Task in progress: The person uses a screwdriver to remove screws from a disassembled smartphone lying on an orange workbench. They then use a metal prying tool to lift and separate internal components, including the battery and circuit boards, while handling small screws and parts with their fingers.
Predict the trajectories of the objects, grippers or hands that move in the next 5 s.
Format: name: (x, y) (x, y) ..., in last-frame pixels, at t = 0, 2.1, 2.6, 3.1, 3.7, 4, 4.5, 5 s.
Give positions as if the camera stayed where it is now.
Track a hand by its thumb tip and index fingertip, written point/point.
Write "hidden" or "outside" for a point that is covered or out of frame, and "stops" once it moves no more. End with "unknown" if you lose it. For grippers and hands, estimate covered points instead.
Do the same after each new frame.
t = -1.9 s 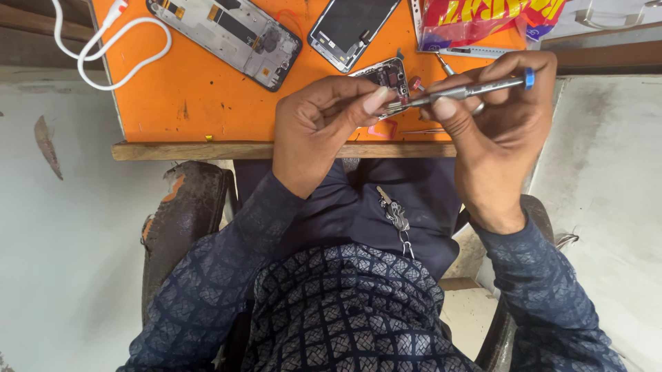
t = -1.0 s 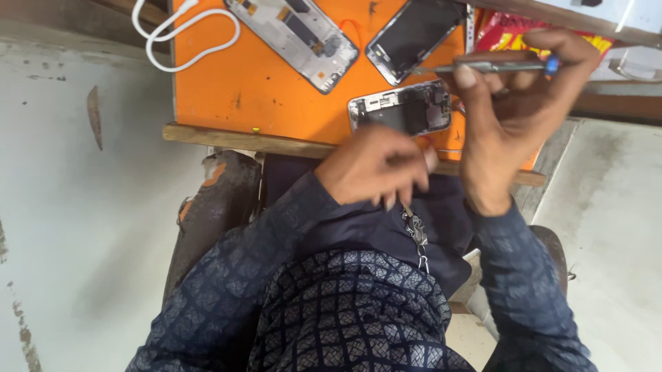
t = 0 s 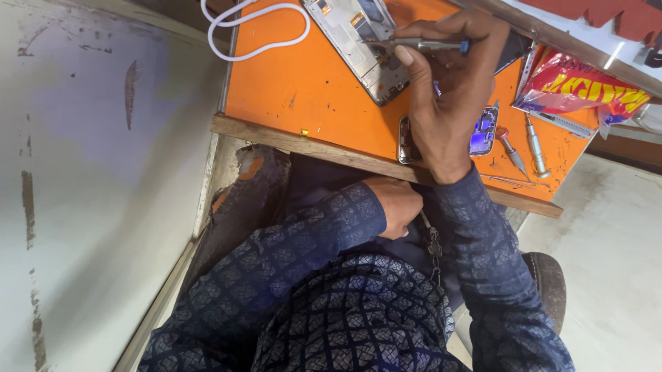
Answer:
red-capped precision screwdriver: (514, 156) (514, 156) (514, 156) (514, 156) (536, 149) (556, 200) (538, 218) (534, 216)
left hand: (401, 232)/(397, 224) outside outside outside (454, 120)/(455, 131) (460, 136)/(462, 148) (464, 165)/(466, 165) (465, 168)/(465, 168)
right hand: (403, 48)/(445, 32) outside outside (613, 151)/(616, 147) (559, 155)/(569, 141) (578, 198)/(656, 213) (572, 217)/(661, 248) (569, 216)/outside

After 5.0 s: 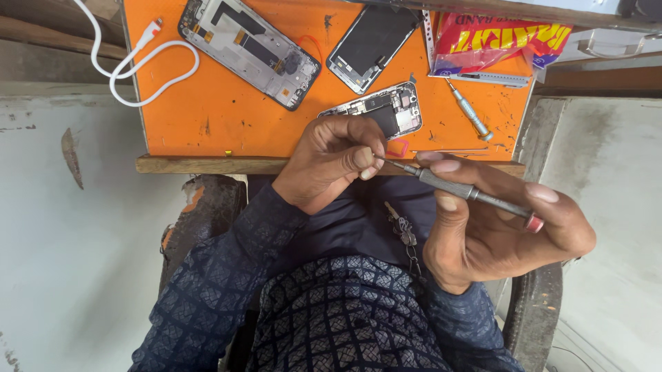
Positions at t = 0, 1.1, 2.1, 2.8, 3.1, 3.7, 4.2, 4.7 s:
red-capped precision screwdriver: (455, 187) (459, 120) hidden (420, 173) (417, 196) (418, 212) (415, 215) (419, 209)
left hand: (371, 155)/(374, 155) (302, 76)/(309, 91) outside (346, 172)/(358, 174) (336, 168)/(357, 170) (338, 181)/(349, 183) (338, 183)/(351, 188) (338, 187)/(359, 169)
right hand: (457, 183)/(544, 191) (452, 113)/(529, 116) outside (412, 172)/(470, 152) (409, 192)/(475, 187) (412, 206)/(480, 213) (410, 215)/(469, 218) (415, 207)/(475, 212)

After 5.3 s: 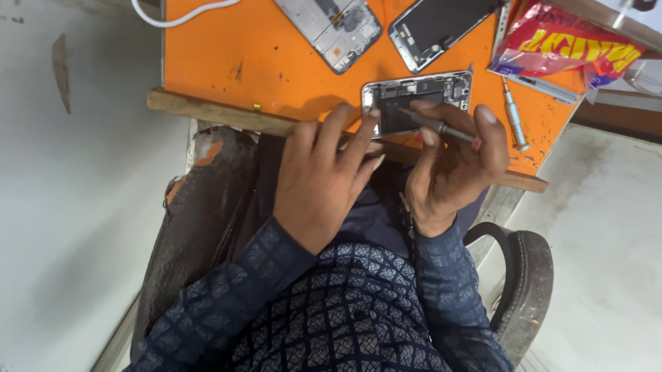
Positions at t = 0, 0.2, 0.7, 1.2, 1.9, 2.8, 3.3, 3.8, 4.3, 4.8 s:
red-capped precision screwdriver: (432, 124) (416, 112) (401, 105) (399, 105) (399, 103) (382, 95) (387, 97) (386, 98) outside (531, 48)
open phone chassis with black battery: (416, 104) (412, 103) (408, 102) (407, 101) (406, 99) (403, 103) (403, 104) (403, 104) (417, 102) (417, 102)
right hand: (428, 124)/(482, 113) (415, 113)/(459, 93) (401, 104)/(436, 76) (399, 103)/(435, 77) (399, 105)/(432, 79) (382, 97)/(385, 73) (385, 98)/(384, 74) (391, 101)/(394, 68) outside outside

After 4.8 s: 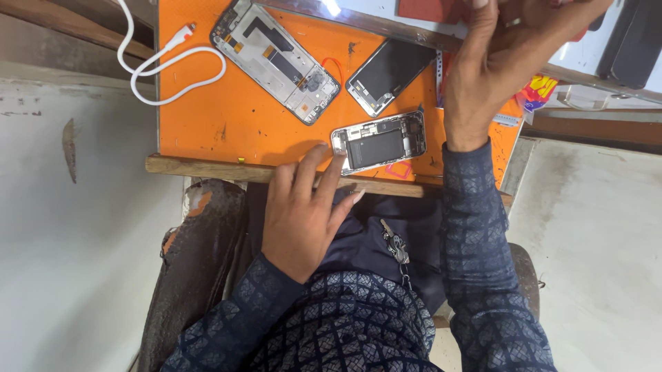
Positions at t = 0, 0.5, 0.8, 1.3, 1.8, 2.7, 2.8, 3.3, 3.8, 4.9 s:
red-capped precision screwdriver: (458, 95) (410, 151) (401, 158) (402, 165) (402, 175) (385, 155) (377, 151) (367, 149) (375, 146) (369, 147)
left hand: (358, 195)/(340, 154) (321, 160)/(339, 148) (325, 168)/(344, 160) (325, 166)/(340, 164) (324, 164)/(340, 168) (352, 190)/(341, 154) (352, 190)/(339, 154) (352, 188)/(336, 150) (352, 185)/(337, 147) (354, 186)/(337, 145)
right hand: outside (408, 148)/(450, 125) (393, 159)/(435, 139) (391, 165)/(442, 149) (392, 173)/(445, 167) (379, 151)/(414, 141) (372, 148)/(400, 139) (363, 144)/(388, 131) (371, 146)/(400, 135) (366, 148)/(389, 139)

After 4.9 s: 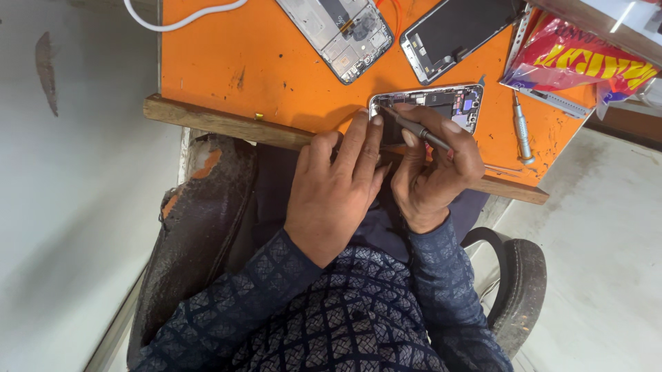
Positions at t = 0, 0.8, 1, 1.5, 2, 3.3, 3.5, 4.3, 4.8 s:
red-capped precision screwdriver: (417, 129) (409, 128) (409, 129) (408, 129) (409, 128) (445, 128) (440, 141) (430, 150) (433, 151)
left hand: (384, 168)/(374, 118) (381, 171)/(373, 119) (380, 172)/(372, 120) (380, 172)/(372, 120) (382, 172)/(371, 120) (368, 157)/(361, 125) (365, 150)/(358, 126) (364, 152)/(364, 138) (365, 152)/(365, 138)
right hand: (410, 127)/(448, 126) (405, 125)/(436, 127) (404, 125)/(435, 126) (405, 126)/(435, 125) (404, 125)/(436, 125) (438, 129)/(496, 120) (433, 141)/(492, 129) (426, 148)/(480, 140) (428, 144)/(485, 136)

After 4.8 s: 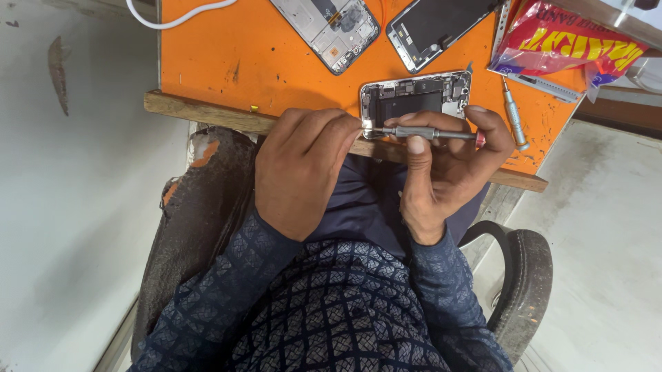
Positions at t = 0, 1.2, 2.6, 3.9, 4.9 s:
red-capped precision screwdriver: (421, 132) (430, 134) (476, 129) (529, 128) (539, 153)
left hand: (355, 136)/(354, 121) (360, 144)/(359, 107) (416, 130)/(426, 112) (514, 87)/(515, 77) (421, 103)/(413, 58)
right hand: (416, 126)/(470, 114) (426, 127)/(479, 118) (462, 125)/(508, 126) (515, 132)/(530, 131) (441, 124)/(480, 70)

